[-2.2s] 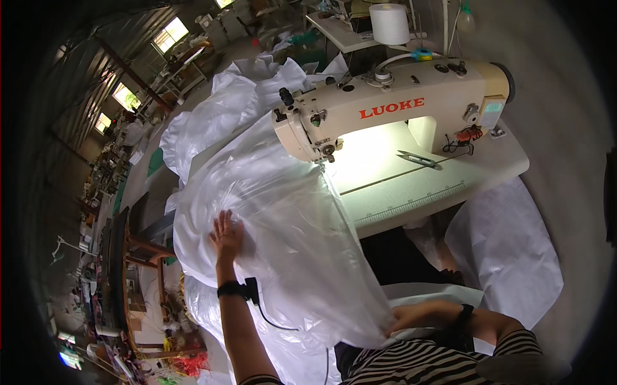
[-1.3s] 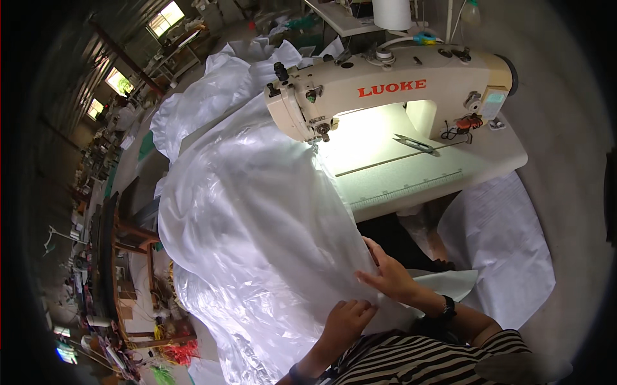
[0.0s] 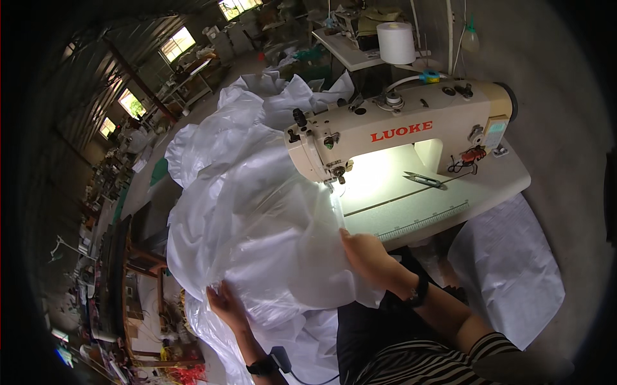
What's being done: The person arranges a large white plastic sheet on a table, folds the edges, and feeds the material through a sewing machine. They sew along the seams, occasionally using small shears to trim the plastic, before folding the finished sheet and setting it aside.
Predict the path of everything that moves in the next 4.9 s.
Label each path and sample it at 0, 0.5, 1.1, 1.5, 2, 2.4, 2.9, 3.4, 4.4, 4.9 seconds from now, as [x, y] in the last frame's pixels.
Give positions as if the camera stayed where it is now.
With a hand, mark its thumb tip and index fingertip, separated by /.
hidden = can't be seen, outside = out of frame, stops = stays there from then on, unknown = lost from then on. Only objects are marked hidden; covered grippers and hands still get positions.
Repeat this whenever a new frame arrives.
large white plastic sheet with clear liner: [270, 241] [262, 246] [259, 257] [258, 251] [272, 257] [277, 259] [269, 255] [257, 243] [259, 237] [255, 237]
left hand: [223, 283]/[215, 281] [231, 258]/[222, 256] [196, 282]/[197, 279] [268, 292]/[256, 282] [385, 340]/[390, 333] [343, 362]/[352, 360] [267, 350]/[265, 338] [248, 315]/[235, 300] [279, 257]/[265, 236] [345, 285]/[346, 260]
right hand: [352, 248]/[347, 227] [351, 304]/[351, 303] [378, 307]/[377, 308] [379, 310]/[376, 307] [380, 297]/[376, 283] [384, 295]/[382, 274] [373, 304]/[362, 278] [351, 249]/[345, 230] [363, 252]/[362, 231] [360, 253]/[351, 233]

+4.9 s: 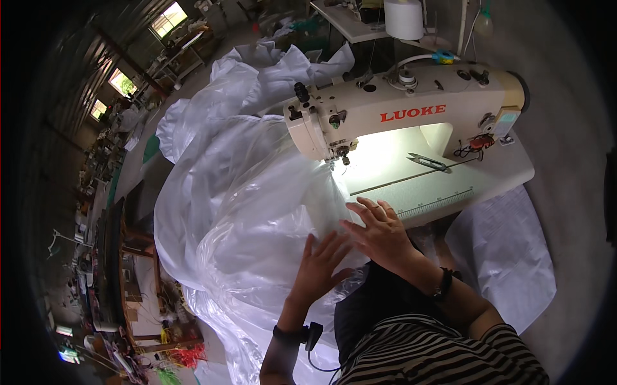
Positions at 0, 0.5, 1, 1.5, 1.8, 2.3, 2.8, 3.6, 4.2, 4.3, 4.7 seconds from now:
large white plastic sheet with clear liner: [251, 221] [245, 224] [246, 224] [240, 227] [243, 221] [238, 216] [232, 221] [236, 222] [234, 218] stops
left hand: [344, 269]/[345, 244] [333, 242]/[329, 228] [338, 199]/[333, 199] [331, 193]/[327, 189] [336, 218]/[336, 207] [303, 218]/[300, 201] [325, 215]/[329, 202] [342, 209]/[341, 203] [338, 223]/[344, 213] [332, 220]/[337, 210] [321, 198]/[327, 186]
right hand: [360, 237]/[352, 217] [371, 240]/[366, 216] [355, 221]/[366, 214] [359, 228]/[354, 215] [363, 229]/[356, 214] [344, 198]/[339, 184] [348, 204]/[347, 190] [349, 205]/[353, 200] [354, 212]/[355, 212] [354, 215]/[354, 215] [347, 200]/[346, 194]

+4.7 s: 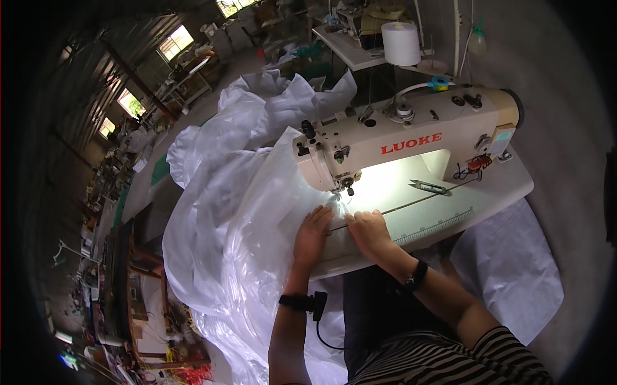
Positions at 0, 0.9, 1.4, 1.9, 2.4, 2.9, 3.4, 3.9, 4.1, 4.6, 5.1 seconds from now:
large white plastic sheet with clear liner: [241, 245] [232, 248] [220, 253] [221, 269] [193, 312] [222, 290] [199, 327] [206, 300] [196, 307] [180, 306] [240, 266]
small metal thread snips: [430, 188] [418, 194] [354, 220] [365, 219] [377, 219] stops
left hand: [327, 226]/[333, 214] [300, 212]/[300, 203] [282, 236]/[284, 230] [284, 258]/[287, 253] [218, 361]/[206, 349] [269, 346]/[241, 343] [296, 346]/[290, 341] [307, 325]/[305, 323] [160, 383]/[156, 378] [287, 369]/[285, 362] [376, 329]/[377, 327]
right hand: [352, 226]/[351, 221] [428, 193]/[428, 190] [356, 227]/[363, 218] [346, 229]/[339, 212] [188, 104]/[189, 99] [104, 56]/[110, 65] [104, 62]/[109, 69] [140, 23]/[145, 25] [132, 54]/[137, 56] [241, 60]/[223, 43] [338, 291]/[351, 286]

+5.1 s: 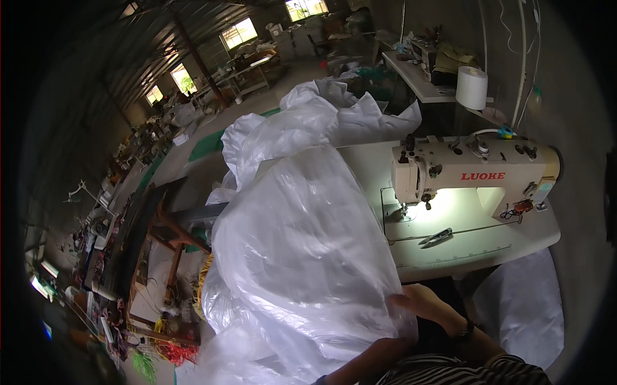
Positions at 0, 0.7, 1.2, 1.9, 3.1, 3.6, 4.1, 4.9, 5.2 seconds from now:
large white plastic sheet with clear liner: [299, 255] [314, 226] [315, 258] [503, 230] stops
white woven plastic sheet: [521, 308] [521, 308] [521, 308] [543, 303] [561, 288] [543, 323] [535, 337] [517, 341] [513, 345]
second white woven plastic sheet: hidden hidden hidden hidden hidden hidden [540, 383] outside [542, 353]
left hand: [411, 342]/[409, 342] [377, 184]/[368, 167] [368, 220]/[363, 203] [476, 300]/[473, 278] [512, 305]/[510, 303] [467, 291]/[467, 290] [442, 347]/[445, 347] [479, 338]/[479, 336] [495, 358]/[498, 348]
right hand: [389, 299]/[398, 297] [412, 340]/[416, 340] [482, 297]/[490, 286] [514, 301]/[511, 303] [525, 301]/[524, 295] unknown

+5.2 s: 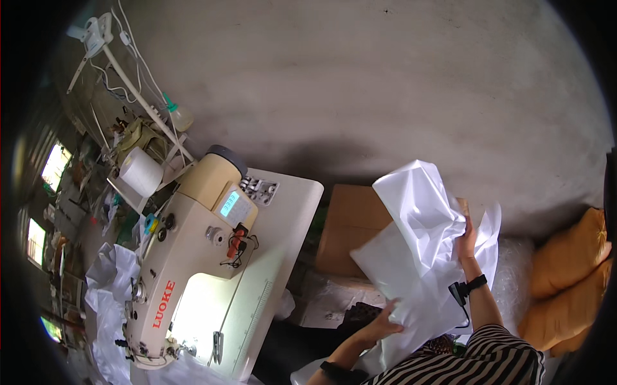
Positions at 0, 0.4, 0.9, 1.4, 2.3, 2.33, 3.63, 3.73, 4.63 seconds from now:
large white plastic sheet with clear liner: [188, 374] [188, 374] [188, 374] [188, 374] hidden hidden outside outside outside
white woven plastic sheet: [405, 294] [323, 313] outside outside outside outside outside outside outside
second white woven plastic sheet: [453, 226] [471, 171] [423, 185] [413, 232] stops
left hand: [401, 324]/[397, 305] [227, 229]/[227, 211] unknown
right hand: [462, 232]/[467, 213] [487, 167]/[486, 151] [424, 219]/[411, 198] outside outside outside outside/[260, 384] outside/[261, 384] outside

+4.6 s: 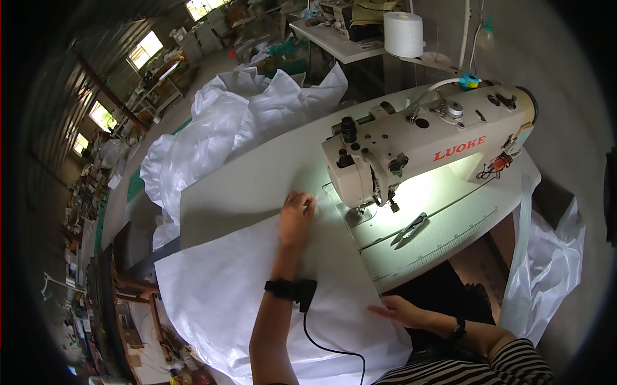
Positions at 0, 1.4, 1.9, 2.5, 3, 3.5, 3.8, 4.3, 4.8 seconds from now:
large white plastic sheet with clear liner: [241, 371] outside outside outside outside [365, 384] outside outside hidden
white woven plastic sheet: [275, 294] [305, 326] [311, 333] [307, 338] [305, 335] [303, 321] [299, 314] [298, 308] hidden
left hand: [313, 202]/[310, 201] [371, 229]/[372, 225] [372, 237]/[376, 228] [372, 237]/[378, 228] [376, 256]/[367, 233] [371, 240]/[362, 219] stops
right hand: [370, 315]/[374, 311] [411, 295]/[409, 289] [411, 299]/[406, 273] [402, 287]/[401, 275] [392, 290]/[387, 267] [386, 270]/[380, 252] [384, 266]/[380, 247] [388, 192]/[388, 200] [389, 192]/[388, 200]

